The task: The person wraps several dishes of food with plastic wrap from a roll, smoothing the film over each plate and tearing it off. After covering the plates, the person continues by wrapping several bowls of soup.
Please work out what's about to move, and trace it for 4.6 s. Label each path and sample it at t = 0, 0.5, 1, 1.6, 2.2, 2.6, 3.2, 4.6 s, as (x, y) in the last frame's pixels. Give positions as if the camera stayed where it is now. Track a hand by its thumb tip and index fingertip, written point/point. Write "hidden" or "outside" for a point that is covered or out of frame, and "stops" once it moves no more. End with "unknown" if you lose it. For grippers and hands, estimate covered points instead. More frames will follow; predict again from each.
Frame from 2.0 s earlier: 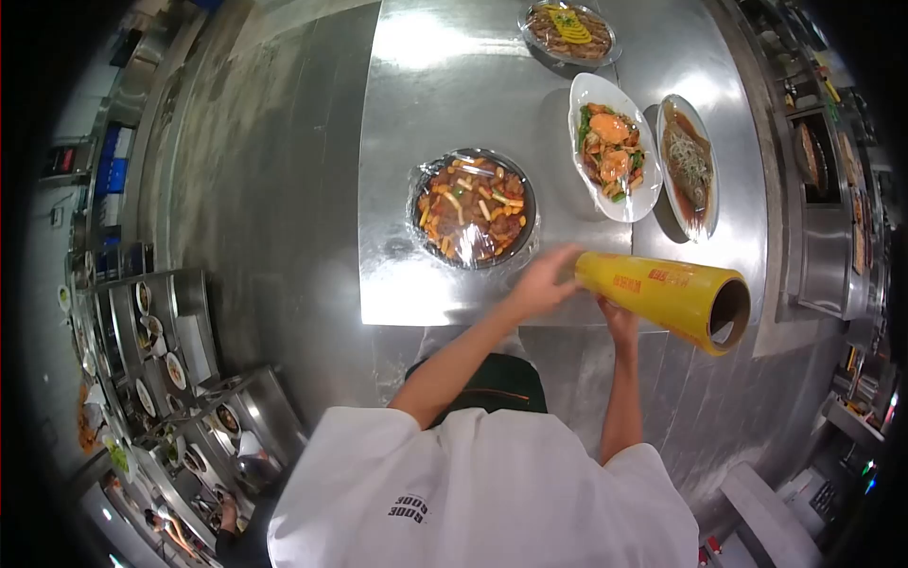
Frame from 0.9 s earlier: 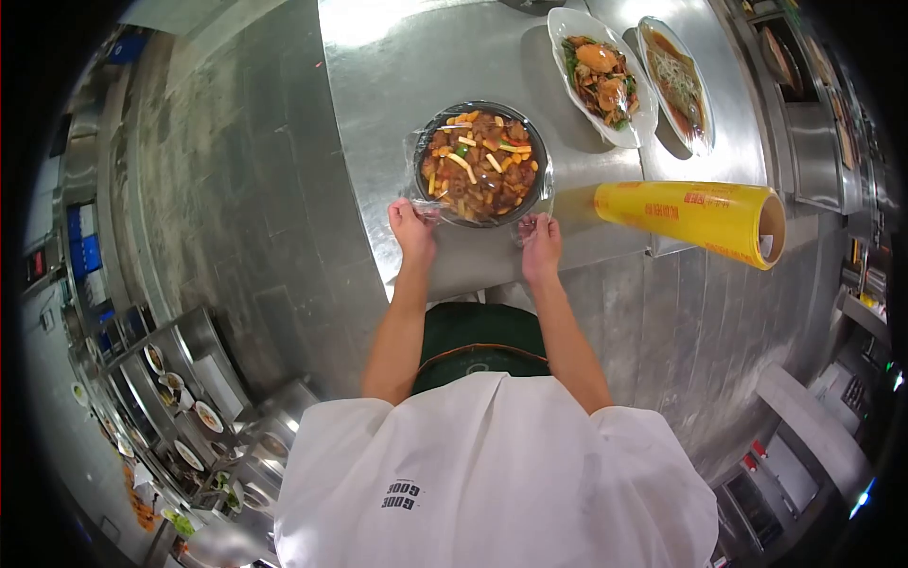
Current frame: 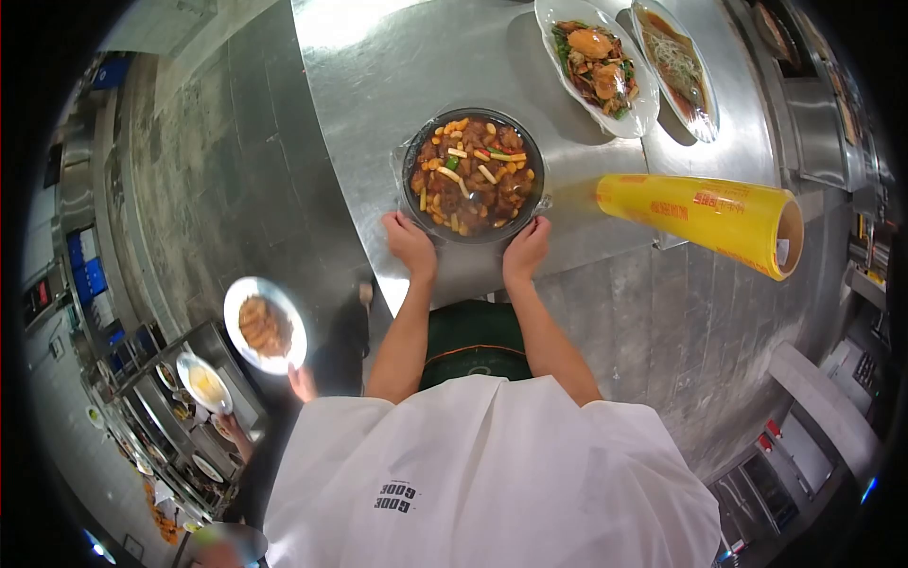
left hand: (400, 212)/(399, 215) (431, 199)/(419, 203) (399, 212)/(417, 206) (439, 230)/(452, 225) (423, 225)/(423, 221) (399, 153)/(413, 157) (398, 155)/(408, 154) (412, 144)/(425, 141)
right hand: (534, 219)/(537, 217) (523, 214)/(536, 213) (547, 221)/(539, 221) (512, 232)/(498, 225) (488, 251)/(489, 253) (403, 128)/(404, 118) (407, 137)/(414, 139) (565, 182)/(552, 177)

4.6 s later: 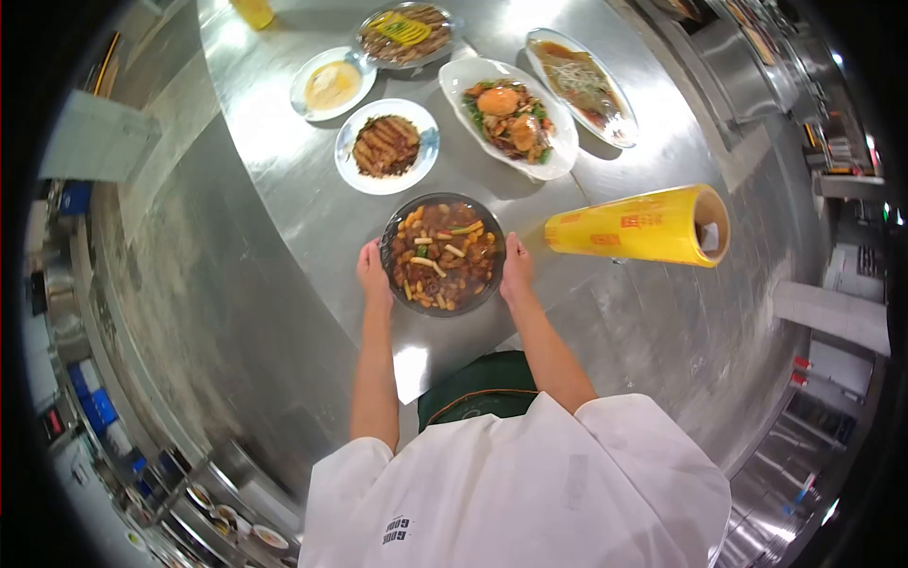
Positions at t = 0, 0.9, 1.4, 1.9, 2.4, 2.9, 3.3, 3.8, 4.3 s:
yellow plastic wrap roll: (638, 227) (684, 220) (737, 250) (782, 258) (786, 273) (804, 267) (811, 232) (794, 188) (739, 166)
dark bowl of meat stew: (443, 254) (472, 254) (491, 253) (570, 240) (645, 193) (689, 152) (689, 107) (671, 85) (671, 85)
clear plastic film sheet: (443, 254) (470, 254) (489, 253) (567, 240) (641, 193) (687, 152) (688, 107) (671, 85) (671, 85)
left hand: (373, 244)/(383, 238) (427, 296)/(429, 285) (448, 301)/(451, 289) (525, 278)/(528, 271) (610, 218)/(606, 208) (667, 169)/(662, 167) (672, 118)/(664, 116) (679, 149)/(681, 152) (433, 236)/(429, 234)
right hand: (513, 235)/(501, 234) (670, 238)/(718, 214) (745, 273)/(767, 271) (781, 276)/(800, 285) (787, 303)/(804, 311) (794, 305)/(807, 318) (796, 277)/(814, 282) (780, 218)/(801, 223) (755, 173)/(775, 176)

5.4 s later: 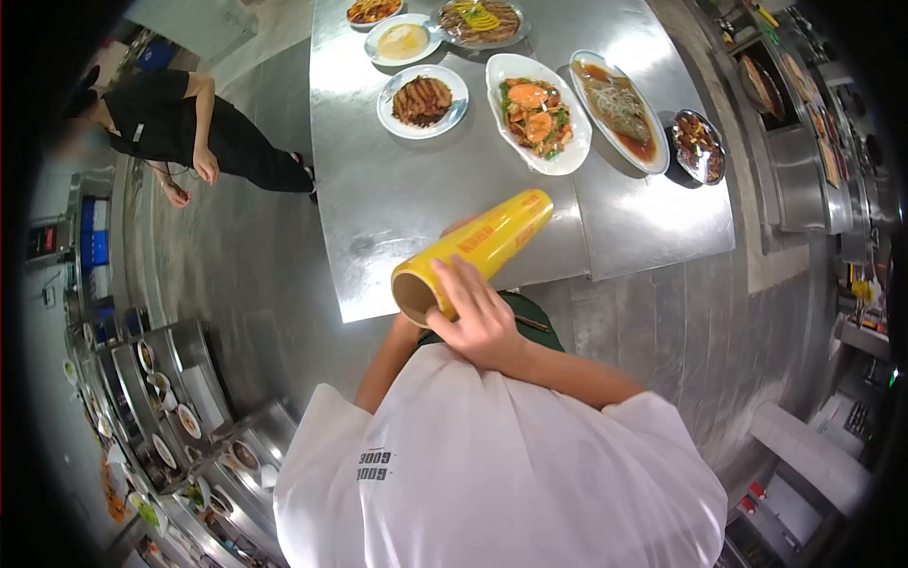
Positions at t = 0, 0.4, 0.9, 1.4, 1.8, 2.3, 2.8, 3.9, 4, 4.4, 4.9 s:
yellow plastic wrap roll: (472, 253) (447, 243) (435, 248) (429, 247) (437, 253) stops
left hand: (452, 247)/(465, 221) (355, 281)/(387, 267) (353, 292)/(378, 286) (356, 274)/(349, 266) (391, 272)/(377, 261) (442, 261)/(427, 242) (441, 261)/(426, 242) (440, 257)/(426, 239) (439, 257)/(427, 239) (451, 255)/(438, 234) (479, 246)/(470, 223)
right hand: (440, 304)/(451, 307) (383, 314)/(375, 300) (497, 222)/(505, 187) (503, 206)/(505, 193) (512, 211)/(516, 207) (513, 221)/(515, 213) (516, 218)/(517, 213) (511, 220)/(515, 212) (510, 221)/(511, 210) (514, 224)/(518, 216) (520, 224)/(517, 217)

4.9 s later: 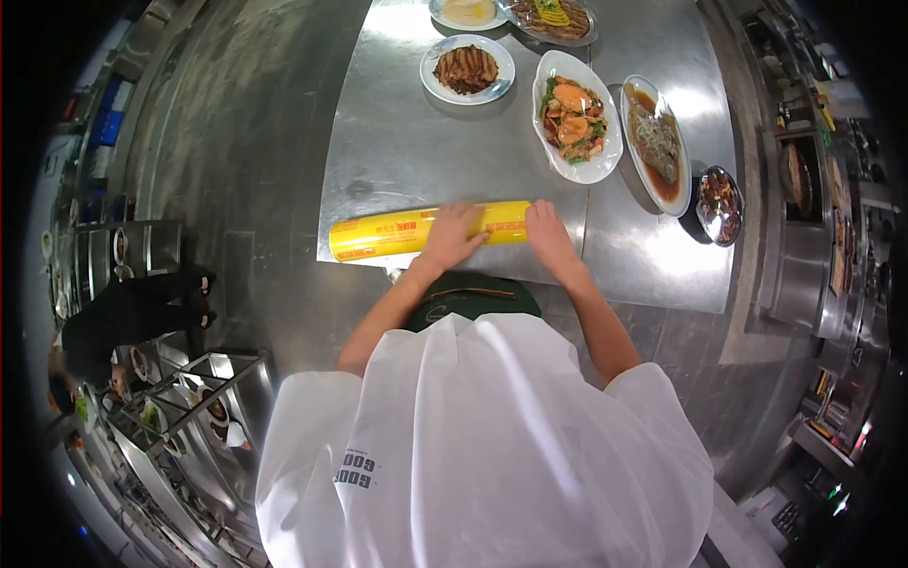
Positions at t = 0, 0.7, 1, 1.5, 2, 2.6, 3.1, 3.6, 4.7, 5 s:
left hand: (484, 234)/(482, 208) (516, 232)/(518, 226) (516, 233)/(519, 224) (505, 230)/(508, 225) (497, 227)/(496, 219) (489, 238)/(491, 231) (473, 243)/(477, 236) (476, 257)/(481, 250) (455, 261)/(458, 254) (455, 256)/(460, 245)
right hand: (532, 225)/(531, 217) (530, 235)/(534, 222) (524, 231)/(528, 226) (524, 232)/(525, 225) (514, 233)/(517, 230) (502, 239)/(503, 233) (501, 243)/(504, 238) (488, 257)/(495, 247) (487, 262)/(493, 259) (488, 259)/(493, 254)

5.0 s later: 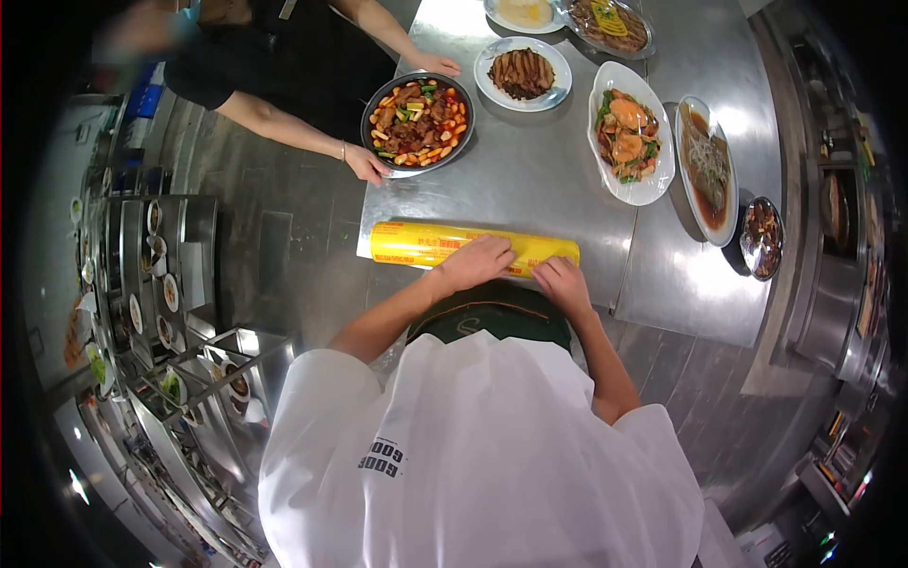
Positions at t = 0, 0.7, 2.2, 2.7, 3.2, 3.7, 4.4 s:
left hand: (503, 270)/(508, 260) (506, 278)/(506, 265) (479, 267)/(482, 260) (482, 278)/(486, 270) (470, 263)/(474, 257) (467, 273)/(469, 265) (456, 255)/(461, 250)

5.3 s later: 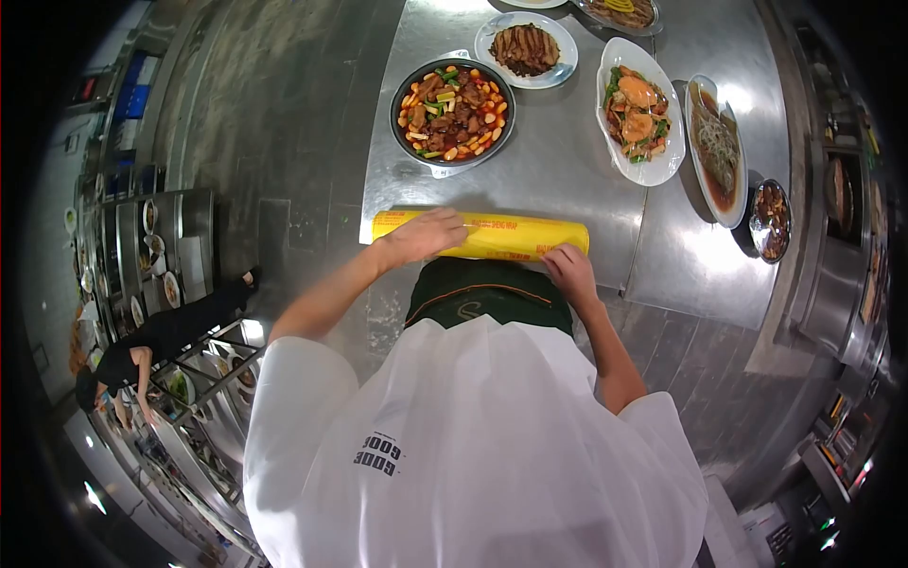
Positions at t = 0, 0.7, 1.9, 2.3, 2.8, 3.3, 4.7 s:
left hand: (455, 246)/(457, 238) (459, 258)/(457, 252) (438, 242)/(434, 234) (432, 245)/(432, 239) (432, 262)/(431, 255) (417, 257)/(419, 252) (414, 244)/(409, 237)

